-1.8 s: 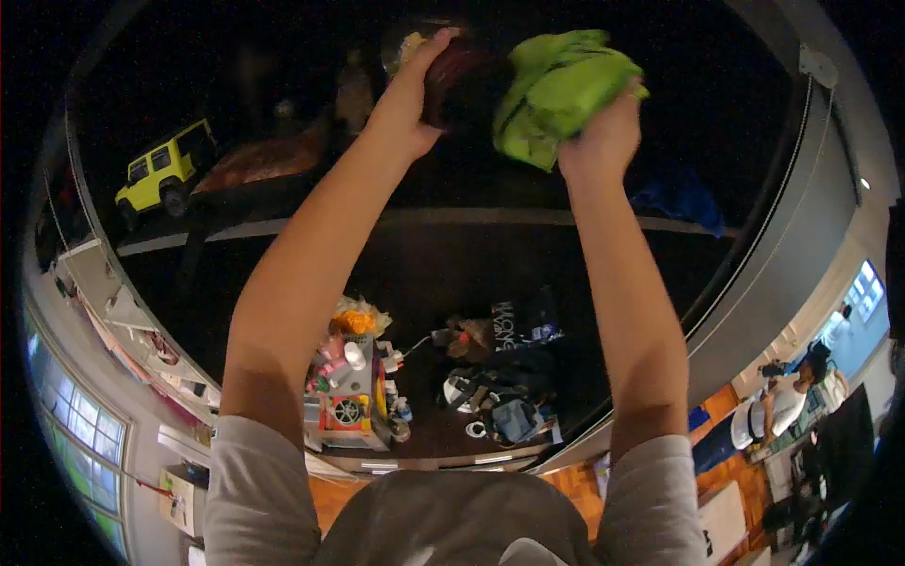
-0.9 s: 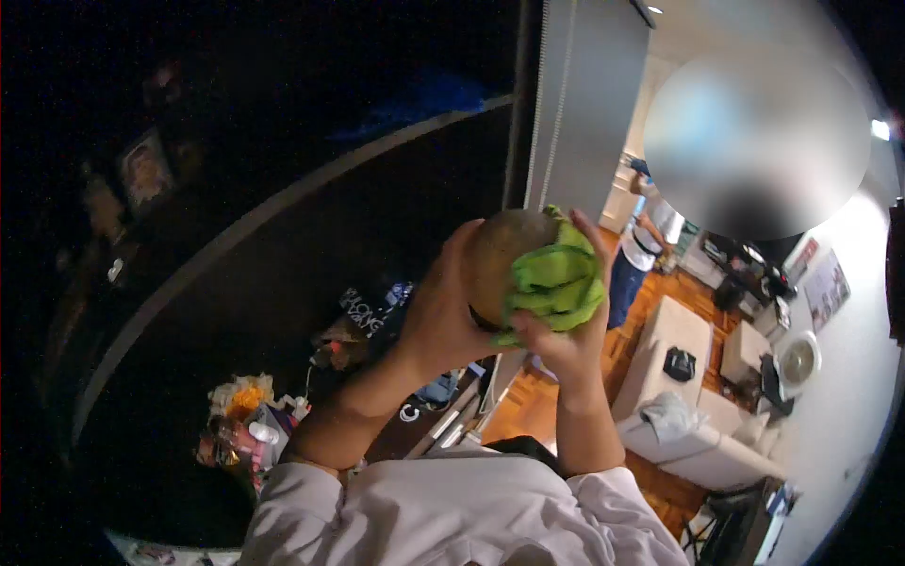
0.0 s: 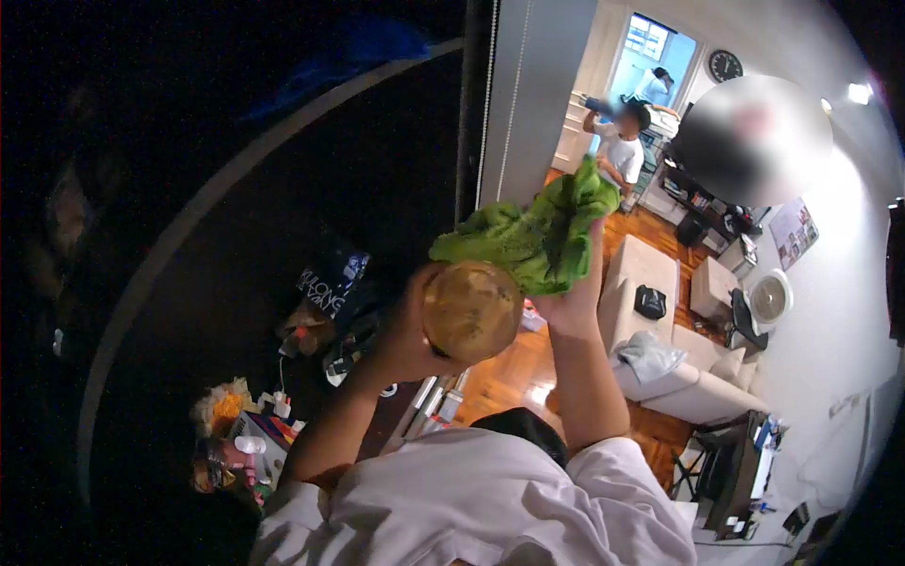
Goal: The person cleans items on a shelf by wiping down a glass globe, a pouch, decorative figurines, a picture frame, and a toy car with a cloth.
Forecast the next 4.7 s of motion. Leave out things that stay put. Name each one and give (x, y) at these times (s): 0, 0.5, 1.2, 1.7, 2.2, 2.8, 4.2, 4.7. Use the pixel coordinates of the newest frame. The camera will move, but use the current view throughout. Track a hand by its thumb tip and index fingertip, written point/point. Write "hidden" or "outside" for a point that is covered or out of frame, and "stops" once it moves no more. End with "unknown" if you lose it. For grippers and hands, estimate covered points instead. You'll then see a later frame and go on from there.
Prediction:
glass snow globe with wooden base: (471, 310) (436, 332) (470, 335) (493, 318) hidden hidden (481, 285) (475, 277)
green cleaning cloth: (537, 238) (538, 282) (569, 325) (571, 282) (474, 330) (481, 307) (536, 294) (522, 292)
left hand: (475, 360)/(447, 266) (445, 386)/(436, 297) (473, 390)/(464, 310) (503, 362)/(485, 278) (494, 320)/(502, 279) (497, 330)/(480, 272) (490, 338)/(433, 265) (438, 290)/(488, 282)
right hand: (593, 217)/(554, 194) (583, 237)/(534, 257) (583, 285)/(586, 292) (621, 261)/(587, 246) (491, 324)/(479, 276) (486, 344)/(514, 260) (488, 340)/(501, 286) (485, 330)/(501, 269)

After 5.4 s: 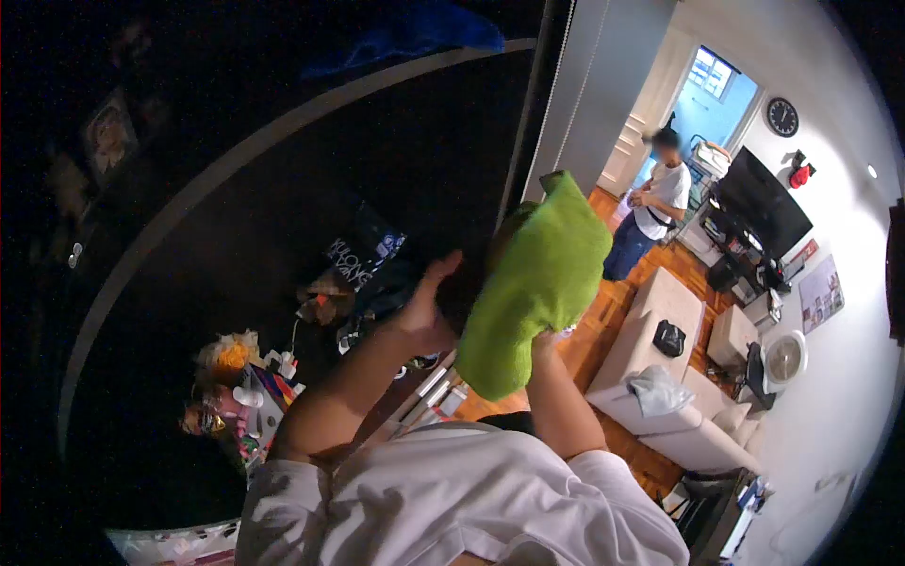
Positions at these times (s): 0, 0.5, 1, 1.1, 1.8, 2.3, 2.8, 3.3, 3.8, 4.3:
glass snow globe with wooden base: (474, 276) (444, 289) (459, 329) (444, 264) (450, 243) (456, 224) (437, 221) (428, 271) (367, 357) (113, 372)
green cleaning cloth: (537, 283) (510, 283) (477, 263) (529, 238) (470, 284) (621, 272) (495, 295) (530, 281) (348, 302) (66, 130)
left hand: (454, 253)/(508, 265) (471, 322)/(470, 244) (481, 330)/(472, 262) (462, 303)/(471, 255) (491, 344)/(495, 261) (413, 214)/(488, 207) (411, 226)/(480, 214) (451, 336)/(440, 249) (412, 374)/(377, 282) (184, 450)/(115, 319)
right hand: (506, 331)/(554, 240) (503, 324)/(549, 241) (483, 224)/(482, 201) (541, 193)/(520, 183) (479, 248)/(476, 217) (627, 263)/(619, 244) (479, 318)/(487, 301) (530, 280)/(533, 240) (357, 347)/(294, 297) unknown

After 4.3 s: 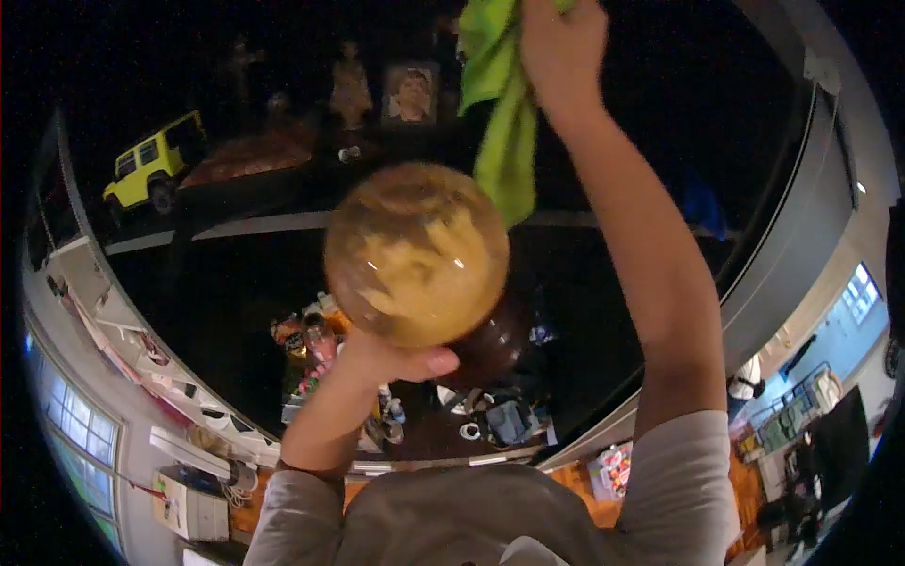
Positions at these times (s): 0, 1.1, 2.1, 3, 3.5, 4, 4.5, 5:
glass snow globe with wooden base: (427, 266) (536, 60) (634, 118) stops
green cleaning cloth: (499, 92) (477, 184) (481, 199) (477, 187) (504, 133) (464, 149) (460, 137) (464, 141)
orange-brown zippered pouch: (249, 160) (249, 160) (249, 160) (249, 160) (249, 160) (249, 160) (255, 172) (207, 98)
blue cloth: (700, 205) (700, 205) (700, 205) (684, 178) hidden hidden hidden hidden
left hand: (445, 355)/(432, 236) (557, 86)/(523, 63) (498, 142)/(450, 135) (471, 182)/(465, 144) (498, 109)/(488, 80) (301, 168)/(286, 109) (233, 232)/(237, 162) (144, 138)/(154, 126)
right hand: outside (545, 29)/(537, 14) (624, 104)/(643, 99) (683, 179)/(677, 168) (590, 126)/(588, 67) (469, 157)/(466, 122) (462, 146)/(467, 106) (599, 106)/(610, 65)

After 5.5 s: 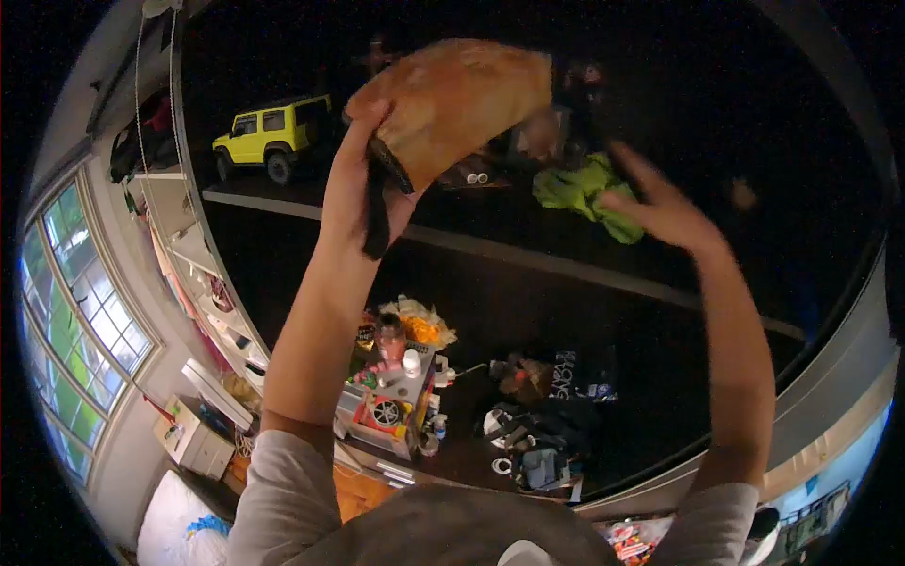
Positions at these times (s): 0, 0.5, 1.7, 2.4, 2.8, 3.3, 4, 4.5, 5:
green cleaning cloth: (585, 194) (555, 129) (600, 64) (604, 128) (586, 132) (539, 97) (606, 220) stops
orange-brown zippered pouch: (452, 110) (454, 112) (491, 109) (461, 114) (429, 95) (479, 132) (524, 107) (783, 411) (707, 552)
left hand: (379, 105)/(399, 96) (416, 123)/(426, 106) (437, 179)/(444, 113) (416, 157)/(374, 107) (378, 121)/(379, 101) (399, 85)/(452, 78) (433, 63)/(423, 74) (781, 379)/(807, 324) (731, 529)/(758, 493)
right hand: (605, 201)/(615, 152) (547, 128)/(578, 87) (588, 66)/(593, 34) (595, 91)/(583, 77) (577, 85)/(578, 80) (520, 100)/(534, 89) (610, 232)/(631, 136) (768, 459)/(781, 445) outside/(716, 565)

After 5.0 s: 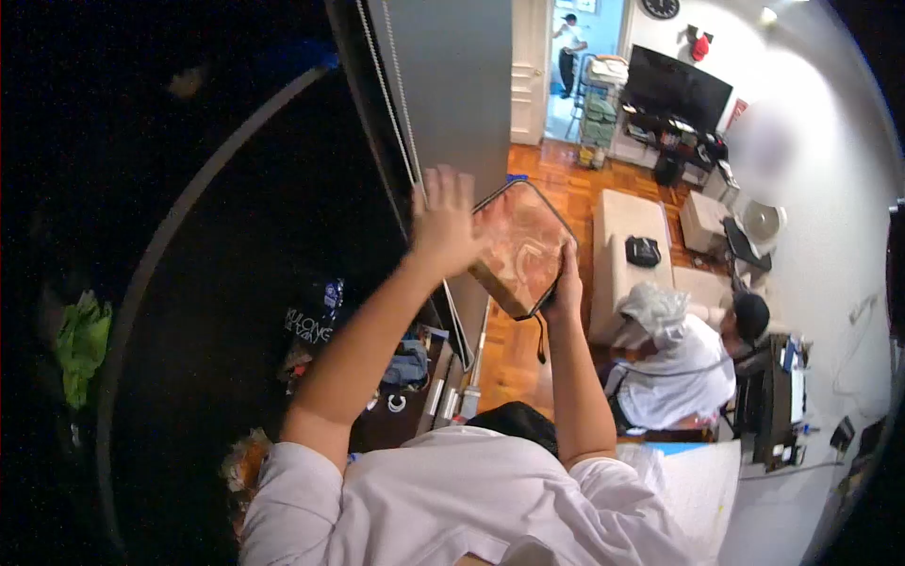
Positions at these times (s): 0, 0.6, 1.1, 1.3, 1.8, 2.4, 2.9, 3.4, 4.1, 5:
orange-brown zippered pouch: (520, 248) (502, 285) (519, 279) (481, 285) (437, 244) (155, 76) (199, 13) (234, 3) (236, 54) (236, 54)
blue cloth: (294, 59) (294, 59) (294, 59) (294, 59) (294, 59) (294, 59) (293, 60) (292, 60) (193, 117) outside
left hand: (496, 221)/(466, 178) (482, 279)/(478, 273) (502, 279)/(477, 257) (498, 283)/(477, 258) (413, 244)/(411, 220) (88, 96)/(84, 87) (194, 147)/(190, 123) (287, 77)/(274, 64) (190, 130)/(176, 122) (100, 233)/(90, 225)
right hand: (571, 243)/(548, 234) (518, 295)/(531, 268) (534, 289)/(544, 278) (480, 327)/(496, 290) (472, 220)/(479, 194) (179, 27)/(197, 11) (207, 9)/outside outside (257, 52)/(283, 39) outside

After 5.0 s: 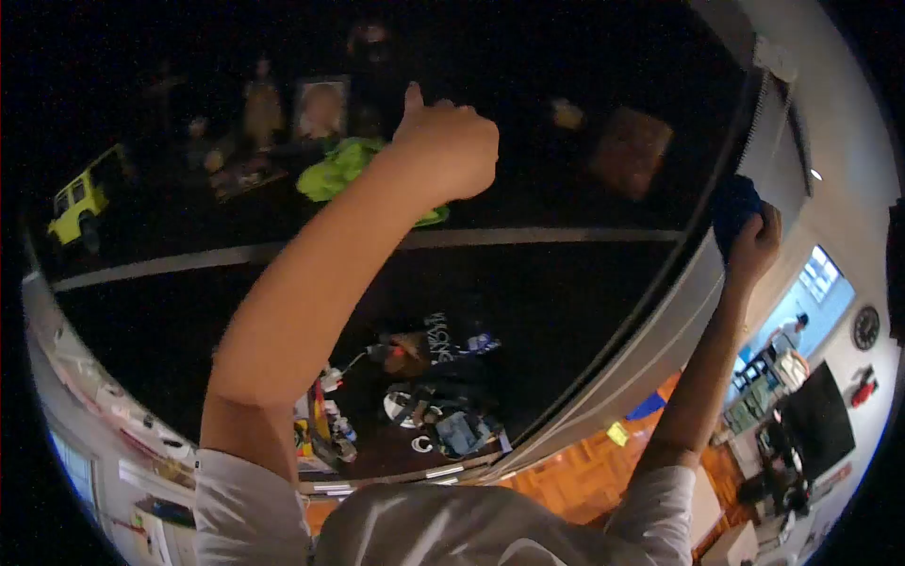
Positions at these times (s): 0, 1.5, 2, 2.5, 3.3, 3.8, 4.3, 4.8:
green cleaning cloth: (344, 173) (440, 149) (444, 158) (456, 140) (454, 62) (435, 78) (400, 147) (225, 355)
blue cloth: (735, 212) (636, 195) stops
dark figurine with brown hat: (368, 74) (368, 74) (368, 70) (371, 69) (380, 50) (361, 54) (239, 143) (136, 425)
left hand: (482, 162)/(471, 136) (360, 71)/(339, 43) (399, 61)/(387, 27) (395, 62)/(377, 25) (367, 6)/outside (318, 1)/outside (95, 114)/(126, 70) (108, 462)/(93, 416)
right hand: (754, 213)/(757, 202) (400, 123)/(417, 104) (420, 149)/(441, 146) (449, 121)/(463, 124) (468, 45)/(450, 57) (434, 33)/(406, 52) (381, 118)/(341, 119) (197, 403)/(184, 397)

